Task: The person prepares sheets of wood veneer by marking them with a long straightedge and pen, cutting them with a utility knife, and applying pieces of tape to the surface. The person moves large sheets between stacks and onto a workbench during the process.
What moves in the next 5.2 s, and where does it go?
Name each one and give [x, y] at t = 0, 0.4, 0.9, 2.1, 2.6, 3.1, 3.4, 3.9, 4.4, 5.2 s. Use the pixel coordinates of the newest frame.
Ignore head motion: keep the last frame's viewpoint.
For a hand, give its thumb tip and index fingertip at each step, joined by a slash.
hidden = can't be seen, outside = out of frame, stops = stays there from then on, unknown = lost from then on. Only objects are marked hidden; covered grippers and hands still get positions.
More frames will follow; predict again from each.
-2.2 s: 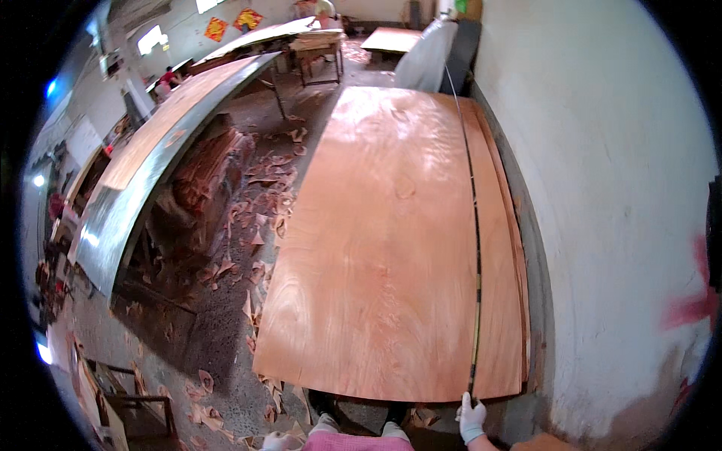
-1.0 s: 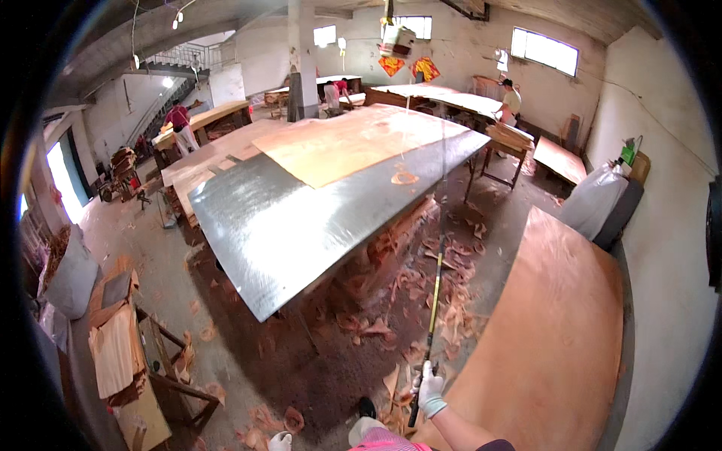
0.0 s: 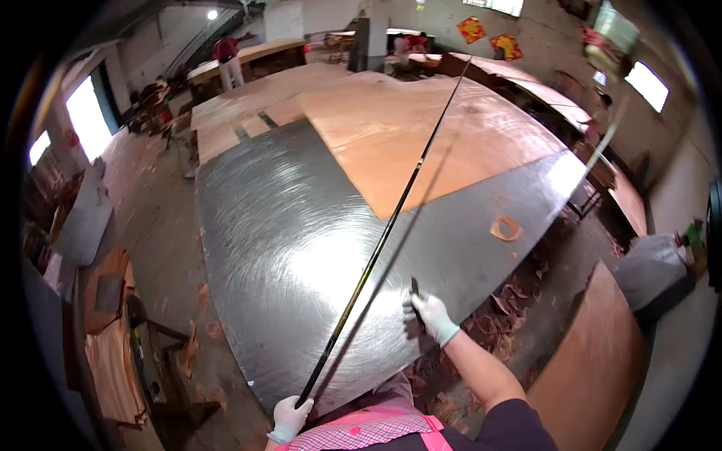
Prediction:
long black rod: [395, 214] [367, 193] [336, 177] [321, 180] [360, 182] [384, 243] [362, 281] [318, 307] [292, 325] [292, 325]
large veneer sheet: [423, 135] [418, 144] [424, 131] [422, 137] [436, 179] [431, 237] [418, 274] [371, 241] stops
small veneer sheet with cutouts: [113, 366] [113, 366] [113, 366] [113, 366] [113, 366] [113, 366] [113, 366] [113, 366] [116, 381] [114, 366]
utility knife: [416, 295] [389, 218] [389, 191] [398, 186] [489, 321] [475, 444] outside outside [332, 449] [299, 441]
left hand: [311, 401]/[307, 411] [329, 386]/[327, 396] [337, 380]/[338, 388] [333, 384]/[334, 393] [310, 356]/[309, 369] [280, 387]/[282, 408] [237, 418]/[239, 434] [218, 413]/[216, 412] [142, 399]/[136, 396] [105, 385]/[105, 386]
right hand: [410, 298]/[407, 304] [391, 221]/[398, 209] [379, 192]/[384, 178] [386, 193]/[387, 193] [479, 324]/[477, 322] [463, 446]/[462, 443] outside outside outside/[329, 449] [294, 446]/[297, 441]

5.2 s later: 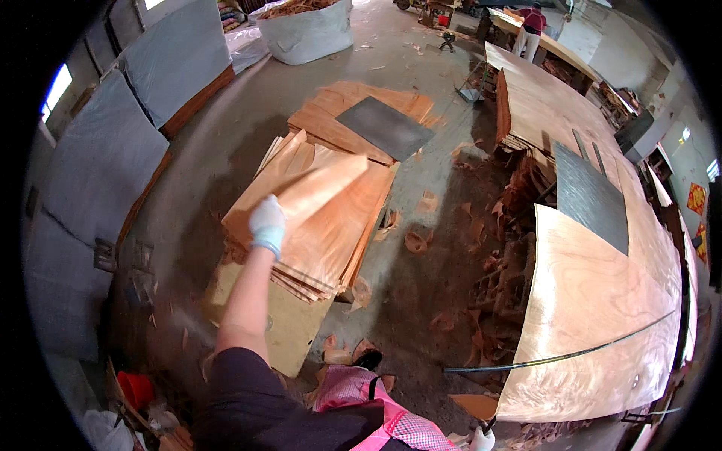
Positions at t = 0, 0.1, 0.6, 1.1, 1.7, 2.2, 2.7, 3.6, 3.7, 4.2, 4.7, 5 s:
small veneer sheet with cutouts: [310, 189] [293, 170] [370, 74] [606, 382] outside [626, 423] [628, 358] [635, 368] [638, 369] [627, 372] [623, 371] [622, 368]
utility knife: [487, 426] [486, 427] [477, 432] outside outside outside outside [636, 384] [639, 376] [627, 381] [628, 382] [620, 381]
left hand: [287, 205]/[283, 204] [257, 176]/[255, 175] [385, 25]/[402, 13] [666, 389]/[670, 390] unknown
right hand: [481, 428]/[478, 423] [480, 429]/[478, 423] [472, 432]/[473, 427] outside outside outside outside [635, 384]/[631, 385] [638, 376]/[634, 379] [626, 385]/[630, 374] [627, 387]/[627, 379] [620, 388]/[621, 377]

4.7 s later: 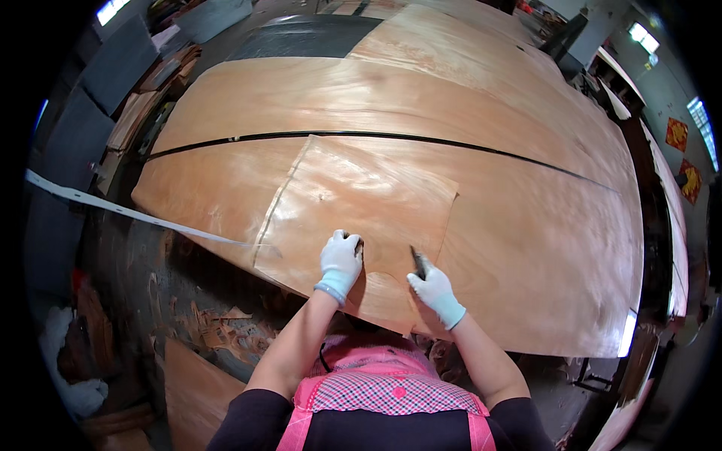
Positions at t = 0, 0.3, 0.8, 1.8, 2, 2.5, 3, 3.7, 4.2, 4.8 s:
small veneer sheet with cutouts: [361, 220] [355, 212] [355, 212] [355, 212] [355, 212] [355, 212] [352, 219] [330, 216] [253, 197] [245, 207]
utility knife: [417, 263] [364, 245] [428, 264] [412, 235] [432, 276] [406, 252] [401, 256] [398, 259] [395, 256] [310, 233]
leaf-shaped veneer patch: hidden hidden hidden hidden hidden [393, 254] [388, 255] [390, 249] [381, 246] hidden
left hand: [360, 252]/[355, 236] [352, 243]/[347, 223] [370, 247]/[345, 223] [365, 254]/[379, 229] [362, 254]/[376, 229] [365, 250]/[377, 224] [266, 255]/[246, 254] [223, 212]/[223, 214] [163, 239]/[163, 240] [211, 269]/[202, 261]
right hand: [413, 273]/[417, 257] [371, 263]/[373, 239] [452, 266]/[424, 259] [431, 256]/[412, 230] [437, 303]/[437, 269] [412, 254]/[402, 238] [409, 256]/[397, 245] [404, 258]/[396, 244] [402, 257]/[395, 244] [305, 253]/[293, 217]

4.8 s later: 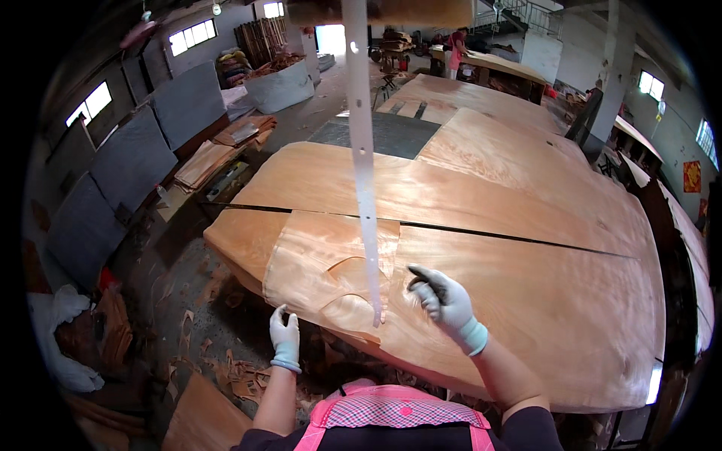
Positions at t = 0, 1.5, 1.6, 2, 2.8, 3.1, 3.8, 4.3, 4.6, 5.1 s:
utility knife: [422, 283] [446, 341] [445, 336] [451, 315] [455, 319] [452, 322] [472, 330] [479, 326] [471, 325] [467, 356]
white tape piece: hidden [433, 337] [433, 333] [417, 310] [429, 312] [431, 305] stops
left hand: [291, 315]/[283, 306] [422, 353]/[422, 358] [421, 349]/[422, 353] [409, 323]/[412, 327] [420, 322]/[421, 330] [398, 328]/[390, 333] [459, 309]/[458, 316] [455, 315]/[446, 319] [442, 333]/[442, 339] [438, 346]/[436, 355]
right hand: [417, 296]/[411, 271] [449, 346]/[438, 333] [450, 338]/[442, 326] [447, 320]/[440, 315] [443, 325]/[433, 306] [440, 326]/[425, 318] [477, 330]/[469, 312] [468, 323]/[463, 305] [472, 328]/[464, 308] [457, 358]/[440, 341]

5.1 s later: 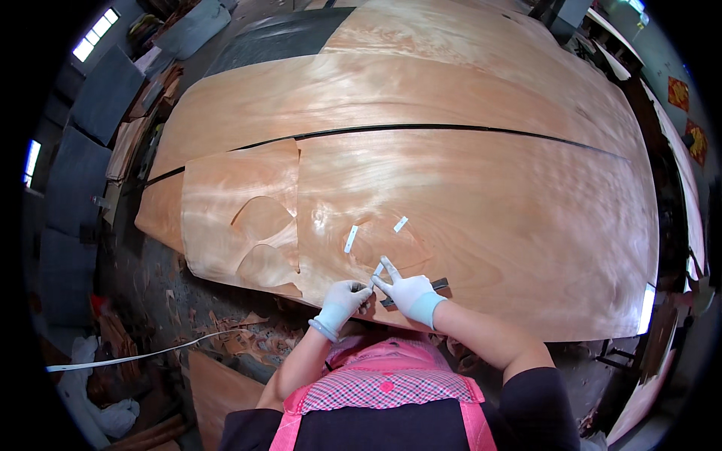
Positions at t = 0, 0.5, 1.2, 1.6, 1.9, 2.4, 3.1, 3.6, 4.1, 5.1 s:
long black rod: [316, 134] [316, 134] [316, 134] [316, 134] [316, 134] [316, 134] [316, 134] [165, 174] [178, 132] [184, 110]
large veneer sheet: [400, 158] [400, 158] [400, 158] [400, 158] [400, 158] [400, 158] [400, 158] [400, 158] [400, 158] [175, 118]
small veneer sheet with cutouts: [243, 214] [243, 214] [243, 214] [243, 214] [241, 210] [169, 266] [101, 281] [100, 207] [119, 159] hidden
utility knife: [411, 293] [420, 298] [424, 278] [327, 294] [246, 271] [167, 283] [152, 212] [155, 186] [162, 148] [186, 113]
left hand: [371, 287]/[372, 297] [410, 262]/[413, 267] [354, 317]/[354, 332] [293, 326]/[301, 333] [247, 332]/[257, 335] [180, 305]/[192, 298] [104, 291]/[105, 291] [95, 200]/[97, 202] [108, 159]/[112, 159] [154, 148]/[157, 150]
right hand: [398, 298]/[375, 278] [424, 301]/[410, 283] [428, 287]/[413, 270] [328, 293]/[308, 286] [239, 274]/[224, 259] [165, 294]/[167, 285] [144, 204]/[146, 204] [153, 179]/[156, 177] [159, 150]/[163, 145] [185, 106]/[193, 105]

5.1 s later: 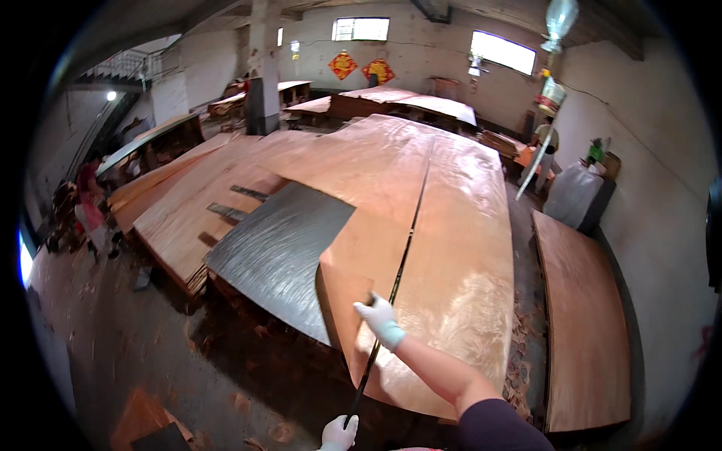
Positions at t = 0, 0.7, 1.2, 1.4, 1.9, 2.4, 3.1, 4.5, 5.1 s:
long black rod: [404, 259] [399, 363] [394, 429] outside outside [592, 450] [629, 428] [625, 422] [620, 425]
large veneer sheet: [423, 254] [442, 272] [455, 273] [466, 278] [535, 299] [552, 311] [575, 326] [568, 357] [560, 374]
utility knife: [370, 301] [467, 424] [421, 410] [477, 411] [584, 431] [622, 419] [644, 403] [630, 403] hidden
left hand: [357, 420]/[355, 423] [379, 406]/[383, 414] outside outside [476, 434]/[474, 440] [498, 412]/[504, 416] [531, 400]/[532, 397] [549, 424]/[544, 427] [541, 431]/[538, 434]
right hand: [356, 304]/[362, 291] [478, 409]/[470, 414] [424, 399]/[415, 404] [474, 400]/[469, 410] [594, 409]/[592, 425] [636, 394]/[635, 409] [646, 393]/[642, 397] [629, 398]/[627, 403] [623, 407]/[619, 410]

